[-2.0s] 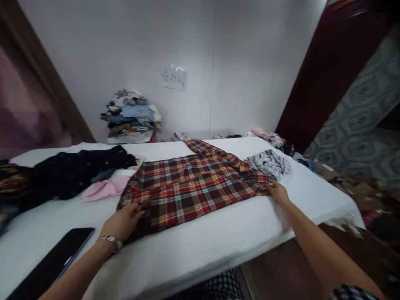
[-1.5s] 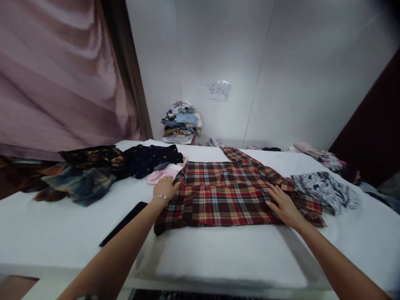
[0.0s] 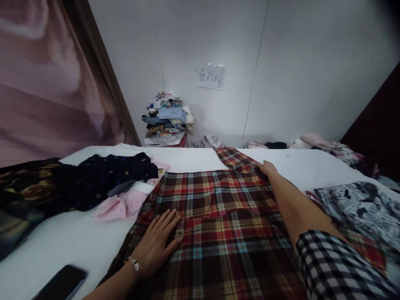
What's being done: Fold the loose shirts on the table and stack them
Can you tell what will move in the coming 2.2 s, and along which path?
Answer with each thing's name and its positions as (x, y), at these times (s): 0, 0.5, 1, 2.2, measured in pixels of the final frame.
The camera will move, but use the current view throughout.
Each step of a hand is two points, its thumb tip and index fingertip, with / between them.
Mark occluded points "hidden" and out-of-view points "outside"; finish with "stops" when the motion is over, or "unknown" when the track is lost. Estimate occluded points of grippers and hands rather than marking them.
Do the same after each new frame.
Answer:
red and brown plaid shirt: (222, 229) (230, 237) (220, 238) (221, 253)
left hand: (178, 238)/(181, 216) (182, 236)/(182, 216) (184, 234)/(183, 215) (161, 213)/(162, 215)
right hand: (257, 165)/(260, 165) (263, 176)/(259, 175) (259, 203)/(262, 197) (368, 137)/(373, 106)

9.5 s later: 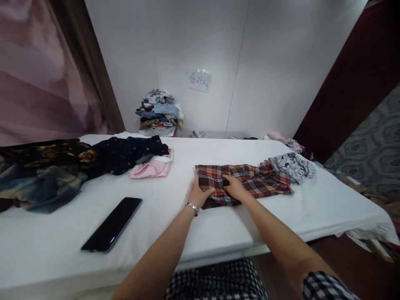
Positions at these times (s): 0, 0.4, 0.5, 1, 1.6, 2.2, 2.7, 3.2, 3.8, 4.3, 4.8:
red and brown plaid shirt: (242, 182) (242, 182) (243, 181) (241, 181) (230, 186) (232, 188) (235, 188) (235, 190) (235, 149) (220, 196) (219, 196)
left hand: (214, 189)/(201, 175) (213, 191)/(201, 176) (212, 191)/(202, 177) (210, 185)/(205, 178) (207, 173)/(199, 163) (211, 176)/(207, 177) (216, 168)/(208, 164) (235, 173)/(229, 166) (219, 135)/(217, 133) (199, 220)/(199, 206) (202, 191)/(199, 184)
right hand: (226, 185)/(221, 174) (229, 181)/(224, 176) (226, 178)/(224, 171) (211, 186)/(212, 178) (212, 170)/(199, 172) (239, 187)/(239, 175) (252, 198)/(252, 192) (249, 197)/(246, 200) (255, 161)/(255, 152) (251, 221)/(242, 207) (240, 189)/(241, 178)

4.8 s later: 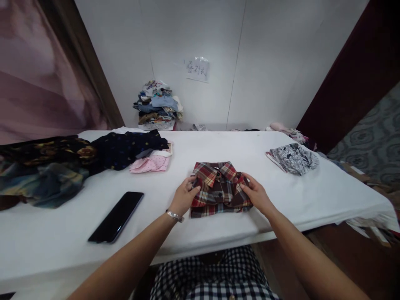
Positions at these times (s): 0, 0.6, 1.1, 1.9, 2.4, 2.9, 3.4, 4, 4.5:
red and brown plaid shirt: (219, 189) (220, 191) (219, 192) (220, 192) (213, 161) (210, 165) (211, 164) (212, 163) (226, 161)
left hand: (202, 185)/(199, 177) (199, 175)/(190, 170) (201, 182)/(201, 179) (205, 178)/(198, 171) (201, 154)/(193, 147) (209, 165)/(204, 159) unknown
right hand: (240, 182)/(241, 171) (234, 174)/(234, 160) (235, 180)/(231, 175) (230, 175)/(230, 166) (228, 150)/(229, 144) (211, 165)/(214, 159) (236, 155)/(237, 153) (223, 159)/(221, 164) (239, 155)/(239, 154)

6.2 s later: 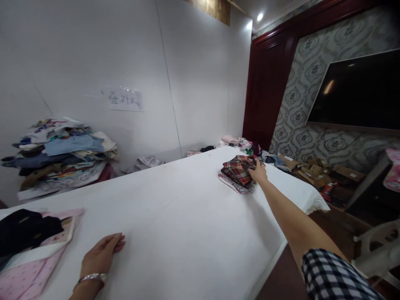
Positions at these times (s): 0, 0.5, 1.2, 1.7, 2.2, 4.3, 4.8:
navy shirt with colored dots: (26, 233) (26, 233) (26, 233) (26, 233) (26, 233) (108, 255) (107, 272)
left hand: (120, 234)/(121, 235) (122, 234)/(122, 237) (129, 237)/(133, 237) (131, 237)/(137, 235) (96, 229)/(105, 222) (124, 265)/(125, 262) outside/(143, 263)
right hand: (248, 167)/(255, 161) (233, 176)/(235, 170) (156, 240)/(154, 229) (150, 245)/(150, 233) (150, 246)/(150, 234) unknown

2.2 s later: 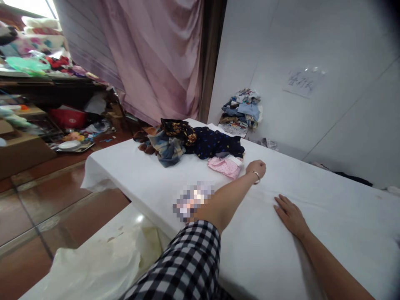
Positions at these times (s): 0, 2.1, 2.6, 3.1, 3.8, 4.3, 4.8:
navy shirt with colored dots: (216, 143) (270, 189) (276, 200) (288, 178) (267, 178) (270, 175) (330, 205)
left hand: (264, 167)/(266, 167) (276, 204)/(273, 202) (284, 238)/(290, 218) (294, 148)/(298, 142) (258, 144)/(258, 143) (251, 96)/(249, 111) outside/(388, 148)

